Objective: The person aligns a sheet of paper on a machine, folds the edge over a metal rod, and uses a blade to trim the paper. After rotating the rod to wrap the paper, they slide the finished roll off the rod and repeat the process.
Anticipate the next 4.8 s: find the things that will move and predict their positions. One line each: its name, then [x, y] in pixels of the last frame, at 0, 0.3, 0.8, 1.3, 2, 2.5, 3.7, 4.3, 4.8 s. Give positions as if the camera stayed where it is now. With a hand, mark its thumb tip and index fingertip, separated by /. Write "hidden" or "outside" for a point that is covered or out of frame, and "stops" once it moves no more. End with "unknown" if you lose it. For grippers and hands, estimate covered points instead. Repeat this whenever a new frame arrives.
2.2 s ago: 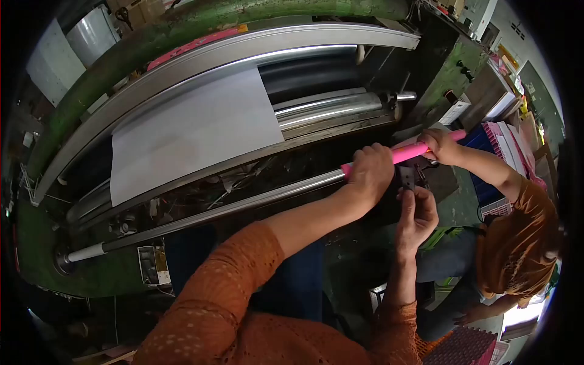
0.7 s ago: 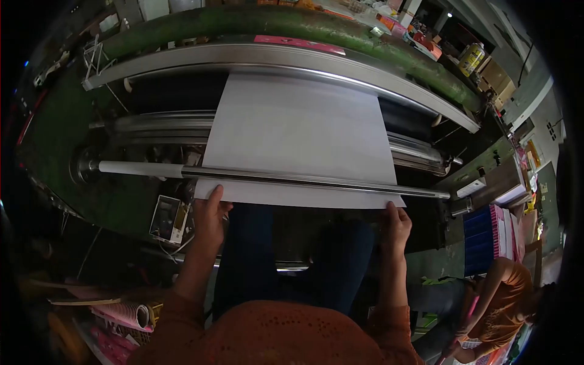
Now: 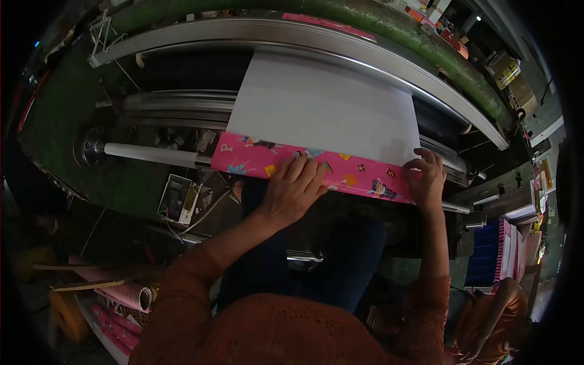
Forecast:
small metal blade: [427, 30] [427, 30] [427, 30] [427, 30] [427, 30] [427, 30] [353, 238] [340, 230] [234, 118]
pink and white wrapping paper: [321, 132] [325, 134] [323, 138] [322, 138] [331, 130] [328, 130] [328, 130] [328, 130] [305, 127]
long metal rod: [287, 173] [287, 173] [291, 204] [291, 200] [299, 191] [294, 178] stops
left hand: [321, 188]/[324, 169] [329, 187]/[322, 166] [331, 171]/[315, 173] [351, 186]/[349, 156] [350, 170]/[355, 142] [291, 223]/[288, 210] [293, 220]/[289, 211] [296, 219]/[291, 212] [289, 200]/[283, 183]
right hand: [407, 174]/[409, 168] [342, 182]/[354, 176] [351, 173]/[358, 175] [359, 125]/[367, 112] [374, 189]/[390, 168] [430, 46]/[431, 59] [349, 242]/[350, 239] [337, 231]/[338, 228] [246, 119]/[246, 117]

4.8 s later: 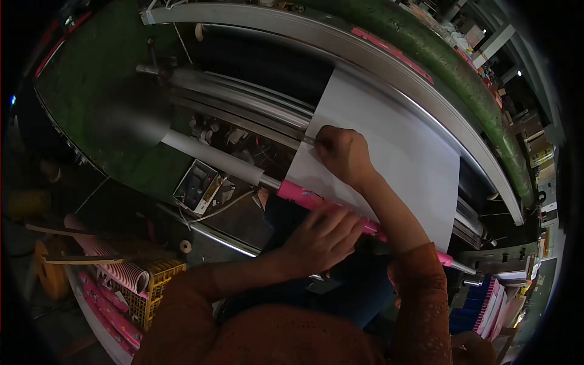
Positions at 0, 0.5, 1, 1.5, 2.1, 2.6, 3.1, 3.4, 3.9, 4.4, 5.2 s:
small metal blade: [308, 140] [419, 196] [483, 240] [476, 282] [510, 126] [505, 122] stops
pink and white wrapping paper: [379, 173] [388, 226] [414, 243] [482, 276] outside outside outside hidden hidden hidden hidden
pink and white wrapping paper: hidden hidden [386, 147] [386, 147] [386, 147] [380, 159] [379, 173] [382, 182] [374, 168] [377, 174] [377, 178]
long metal rod: [315, 203] [315, 203] [315, 203] [315, 203] [315, 203] [315, 203] [315, 203] [315, 203] [315, 203] [318, 213] [333, 221]
left hand: [353, 247]/[356, 231] [334, 224]/[339, 205] [327, 213]/[340, 202] [458, 268]/[459, 263] [386, 258]/[387, 253] [323, 181]/[323, 172] [311, 213]/[313, 214] [315, 229]/[317, 226] [376, 235]/[383, 219] [391, 233]/[373, 216] [396, 231]/[399, 211]
right hand: [322, 145]/[321, 142] [359, 168]/[358, 166] [479, 244]/[483, 244] [469, 285]/[470, 285] [506, 132]/[502, 135] [402, 248]/[401, 243] [425, 259]/[418, 262] [431, 282]/[441, 279] [443, 235]/[446, 231] [393, 228]/[405, 228] [431, 183]/[440, 171]

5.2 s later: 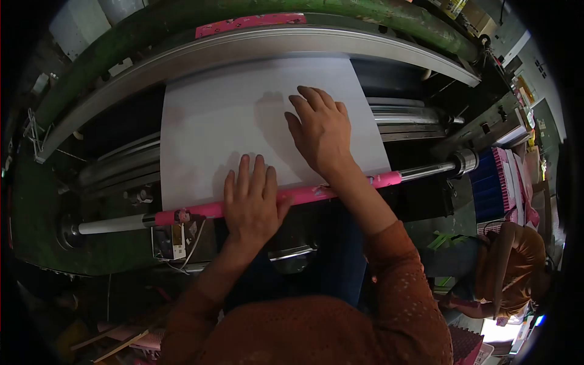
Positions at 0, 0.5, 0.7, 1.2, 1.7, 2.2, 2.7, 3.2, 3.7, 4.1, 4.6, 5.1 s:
small metal blade: outside outside outside outside [270, 240] [242, 218] [213, 194] [186, 169] [167, 165] [268, 140] [424, 124] [451, 171]
pink and white wrapping paper: [269, 141] [268, 140] [270, 136] [267, 132] [267, 132] [267, 132] [267, 132] [267, 132] [238, 155] [263, 196] [313, 190] [460, 166]
long metal rod: [269, 201] [272, 201] [265, 204] [263, 179] stops
left hand: [282, 191]/[270, 170] [287, 172]/[274, 144] [269, 215]/[265, 193] [267, 239]/[263, 235] [264, 236]/[267, 232] [265, 231]/[258, 225] [266, 231]/[259, 227] [272, 234]/[266, 232] [220, 219]/[203, 204] [218, 221]/[206, 205] [220, 213]/[216, 199] [438, 171]/[434, 165]
right hand: [290, 117]/[292, 97] [310, 139]/[325, 111] [312, 189]/[323, 159] outside [279, 242]/[281, 240] [323, 236]/[323, 233] [323, 238]/[322, 235] [198, 173]/[199, 168] [172, 163]/[174, 161] [189, 162]/[190, 160] [436, 131]/[438, 128] [453, 183]/[452, 181]

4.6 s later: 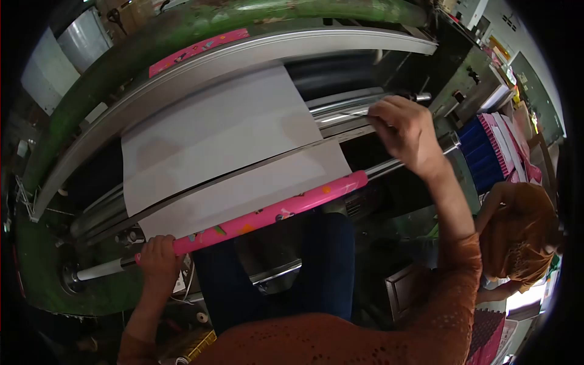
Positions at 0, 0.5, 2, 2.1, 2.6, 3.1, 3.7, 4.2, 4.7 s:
small metal blade: [361, 116] [417, 160] outside stops
pink and white wrapping paper: [255, 216] [431, 150] [475, 319] [475, 319] [475, 319] [475, 319] [475, 319] [475, 319] hidden
pink and white wrapping paper: [217, 137] [217, 137] [204, 134] [199, 129] [206, 124] [210, 117] [216, 118] [218, 119] [209, 121]
left hand: [181, 249]/[172, 238] [408, 161]/[402, 155] [74, 202]/[77, 195] [74, 195]/[77, 186] [90, 191]/[96, 182] [96, 196]/[102, 190] [100, 200]/[106, 195] [106, 200]/[111, 193] [110, 202]/[114, 196]
right hand: [378, 120]/[379, 117] [420, 174]/[420, 172] [356, 108]/[358, 113] [352, 100]/[356, 105] [350, 89]/[345, 94] [359, 92]/[354, 98] [364, 93]/[357, 100] [373, 99]/[365, 104] [361, 109]/[350, 98]

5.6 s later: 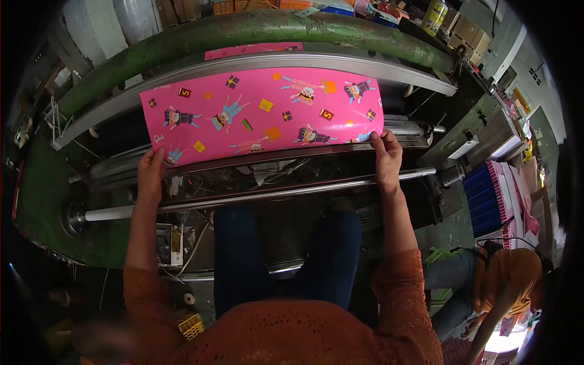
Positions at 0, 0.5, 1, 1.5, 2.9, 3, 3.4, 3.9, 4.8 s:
pink and white wrapping paper: [265, 113] [261, 108] [261, 106] [259, 108] [251, 103] [253, 102] [252, 99] [253, 98] [250, 116]
left hand: [162, 150]/[167, 145] [160, 152]/[164, 143] [161, 145]/[165, 141] [163, 146]/[167, 142] [166, 144]/[172, 145] [166, 144]/[173, 145] [159, 142]/[170, 142] [154, 142]/[170, 140] [145, 133]/[152, 132]

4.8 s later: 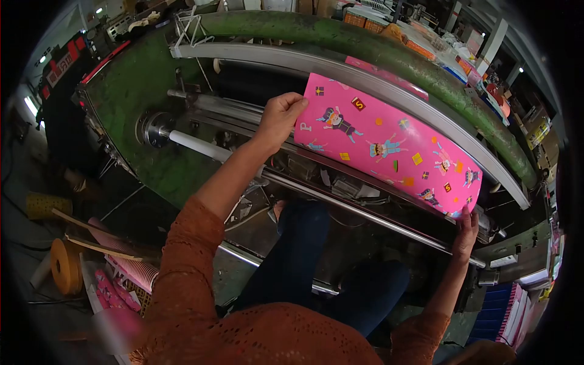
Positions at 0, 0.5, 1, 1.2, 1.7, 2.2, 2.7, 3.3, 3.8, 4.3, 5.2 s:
pink and white wrapping paper: [392, 146] [378, 164] [375, 164] [377, 169] [382, 181] [378, 171] [379, 176] [380, 175] [387, 177] [402, 179] [388, 171]
long metal rod: [324, 197] [324, 197] [324, 197] [324, 197] [324, 197] [324, 197] [330, 208] [331, 214] [335, 219] [349, 218] [339, 212]
left hand: [306, 100]/[311, 105] [317, 165]/[302, 177] [295, 196]/[286, 180] [298, 186]/[295, 181] [275, 185]/[280, 192] [357, 227]/[364, 211] [372, 220]/[363, 210] [372, 205]/[362, 205] [375, 190]/[369, 190] [395, 186]/[396, 159] [327, 247]/[325, 236]
right hand: [467, 208]/[467, 203] [431, 239]/[429, 231] [414, 263]/[415, 261] [417, 240]/[419, 231] [431, 263]/[447, 246] [413, 213]/[414, 209] [382, 221]/[392, 217] [381, 217]/[393, 216] [391, 203]/[398, 202] [396, 219]/[412, 201] [477, 115]/[475, 132]

